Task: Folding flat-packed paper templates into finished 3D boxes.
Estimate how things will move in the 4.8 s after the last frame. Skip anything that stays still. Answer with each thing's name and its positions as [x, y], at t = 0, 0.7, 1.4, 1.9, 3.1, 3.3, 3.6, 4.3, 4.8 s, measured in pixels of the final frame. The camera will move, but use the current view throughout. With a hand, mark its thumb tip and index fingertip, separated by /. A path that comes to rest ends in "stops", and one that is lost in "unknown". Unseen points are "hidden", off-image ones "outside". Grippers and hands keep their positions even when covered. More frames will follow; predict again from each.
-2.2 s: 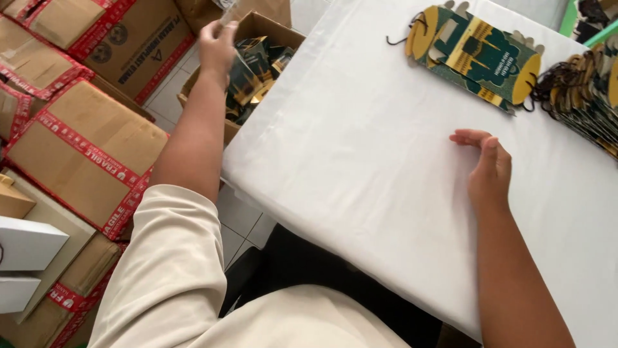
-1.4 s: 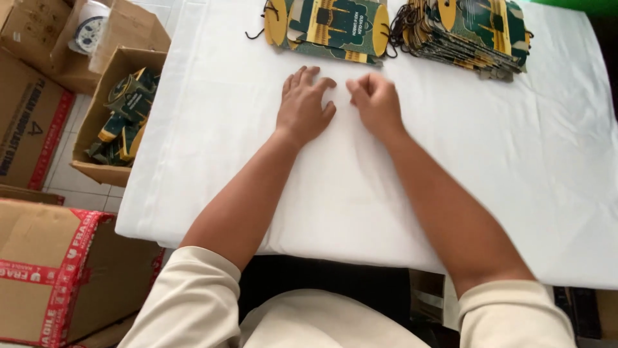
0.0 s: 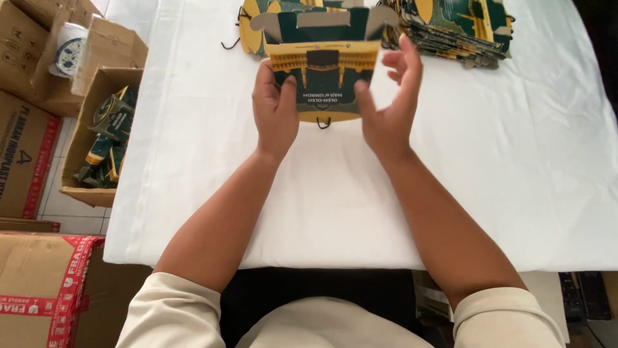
green and gold paper gift box: [323, 66] [347, 80] [342, 82] [349, 85] [348, 87] [349, 87] [344, 88] [337, 88] [349, 75]
black cord: [323, 122] [308, 98] [311, 104] hidden [333, 125] [333, 125] [333, 126] [323, 133] [324, 122]
left hand: [288, 77]/[292, 66] [323, 90]/[307, 79] [341, 110]/[323, 66] [348, 112]/[328, 70] [322, 107]/[324, 95] [324, 106]/[325, 96] [320, 102]/[322, 93] [297, 75]/[308, 68] [350, 129]/[354, 90]
right hand: [362, 81]/[404, 41] [365, 101]/[372, 82] [348, 105]/[350, 99] [359, 97]/[361, 92] [346, 110]/[343, 90] [350, 105]/[343, 91] [355, 103]/[350, 92] [376, 100]/[355, 88] [350, 128]/[359, 90]

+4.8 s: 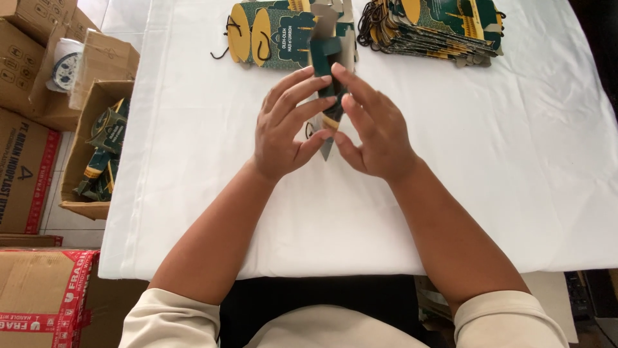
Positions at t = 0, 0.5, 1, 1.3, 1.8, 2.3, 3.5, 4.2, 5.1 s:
green and gold paper gift box: [329, 82] [333, 87] [336, 84] [335, 83] [343, 86] [337, 79] [323, 79] [328, 79] [336, 94]
black cord: [310, 130] hidden hidden hidden hidden [322, 130] [334, 133] [333, 134] [330, 124]
left hand: [335, 136]/[337, 96] [323, 121]/[318, 104] [324, 124]/[324, 115] [327, 125]/[325, 115] [312, 132]/[290, 71] [307, 106]/[302, 78] [328, 127]/[325, 103] [326, 123]/[320, 115] [311, 112]/[300, 94]
right hand: [334, 135]/[338, 98] [336, 116]/[333, 104] [341, 116]/[337, 112] [336, 118]/[331, 111] [323, 129]/[367, 104] [364, 93]/[373, 74] [335, 121]/[345, 109] [333, 120]/[328, 115] [371, 93]/[358, 77]

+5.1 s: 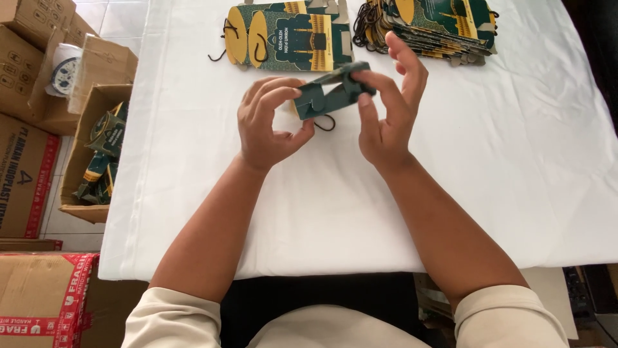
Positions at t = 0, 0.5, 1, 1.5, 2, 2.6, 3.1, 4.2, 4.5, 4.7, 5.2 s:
green and gold paper gift box: [331, 93] [334, 96] [334, 99] [334, 98] [331, 96] [328, 102] [325, 102] [310, 95] [314, 89] [321, 80] [321, 81]
left hand: [307, 111]/[296, 94] [327, 115]/[300, 112] [329, 123]/[301, 117] [327, 123]/[298, 119] [319, 112]/[289, 119] [337, 128]/[328, 100] [335, 126]/[325, 100] [313, 97]/[313, 104] [311, 106]/[304, 76] [303, 100]/[290, 80] [299, 96]/[288, 76]
right hand: [366, 91]/[353, 76] [326, 105]/[331, 105] [335, 101]/[339, 107] [335, 107]/[340, 113] [370, 93]/[345, 76] [331, 109]/[333, 102] [329, 109]/[331, 99] [326, 117]/[330, 94] [335, 106]/[337, 87] [346, 96]/[348, 79] [347, 95]/[351, 80]

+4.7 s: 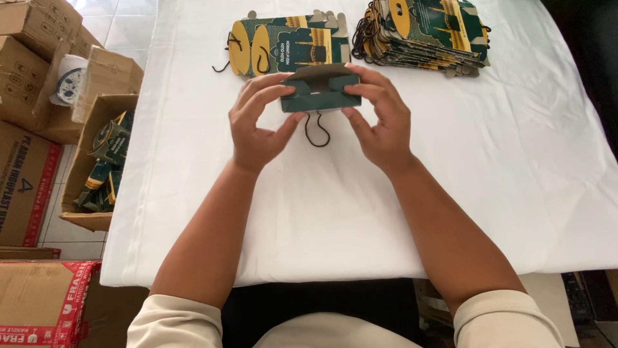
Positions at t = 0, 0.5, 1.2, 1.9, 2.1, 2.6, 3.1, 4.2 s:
green and gold paper gift box: [321, 90] [321, 91] [324, 99] [337, 117] [336, 117] [335, 116] [325, 103] [324, 110]
black cord: [317, 132] [317, 131] [306, 125] [305, 126] [305, 126] [304, 126] [301, 120] hidden
left hand: [303, 109]/[291, 90] [300, 106]/[290, 86] [337, 140]/[320, 96] [335, 159]/[332, 126] [336, 158]/[330, 124] [333, 154]/[323, 121] [339, 147]/[312, 103] [318, 139]/[305, 100]
right hand: [345, 105]/[347, 89] [346, 104]/[349, 90] [353, 122]/[334, 100] [362, 103]/[363, 84] [353, 111]/[343, 102] [338, 114]/[351, 96] [316, 151]/[353, 74] [333, 129]/[341, 98]

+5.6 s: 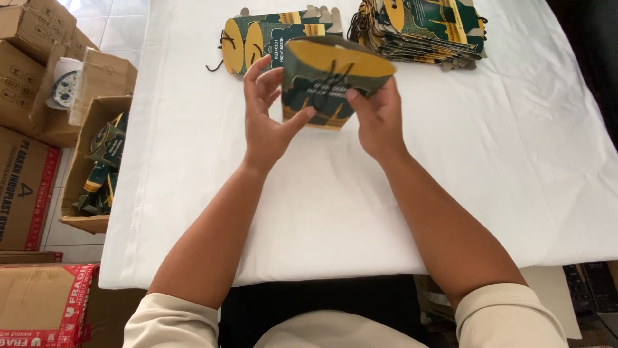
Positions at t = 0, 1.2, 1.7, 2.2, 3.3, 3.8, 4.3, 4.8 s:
green and gold paper gift box: [330, 82] [324, 99] [326, 97] [327, 98] [317, 105] stops
black cord: [330, 85] [336, 121] [424, 67] hidden hidden hidden hidden hidden
left hand: [312, 108]/[270, 62] [326, 133]/[296, 75] [323, 130]/[292, 78] [326, 132]/[296, 79] [310, 110]/[305, 89] [310, 110]/[293, 95] [309, 106]/[289, 84] [308, 111]/[298, 86]
right hand: [350, 91]/[361, 67] [353, 99]/[349, 101] [486, 46]/[487, 46] [359, 117]/[345, 90] [340, 100]/[336, 84] [342, 98]/[346, 83] [341, 98]/[348, 81] [338, 111]/[347, 79]

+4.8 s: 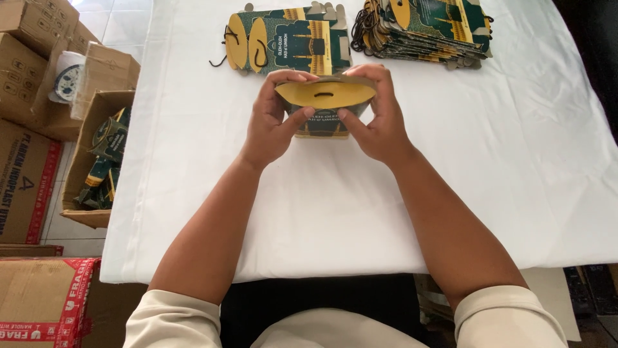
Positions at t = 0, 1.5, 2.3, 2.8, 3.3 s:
green and gold paper gift box: [324, 104] [309, 106] [322, 115] [323, 114] [323, 108]
left hand: [312, 107]/[302, 82] [290, 93]/[291, 84] [312, 104]/[304, 110] [281, 100]/[302, 105] [306, 131]/[301, 92]
right hand: [342, 108]/[352, 75] [326, 116]/[326, 107] [326, 104]/[336, 106] [356, 100]/[340, 103] [364, 89]/[355, 86]

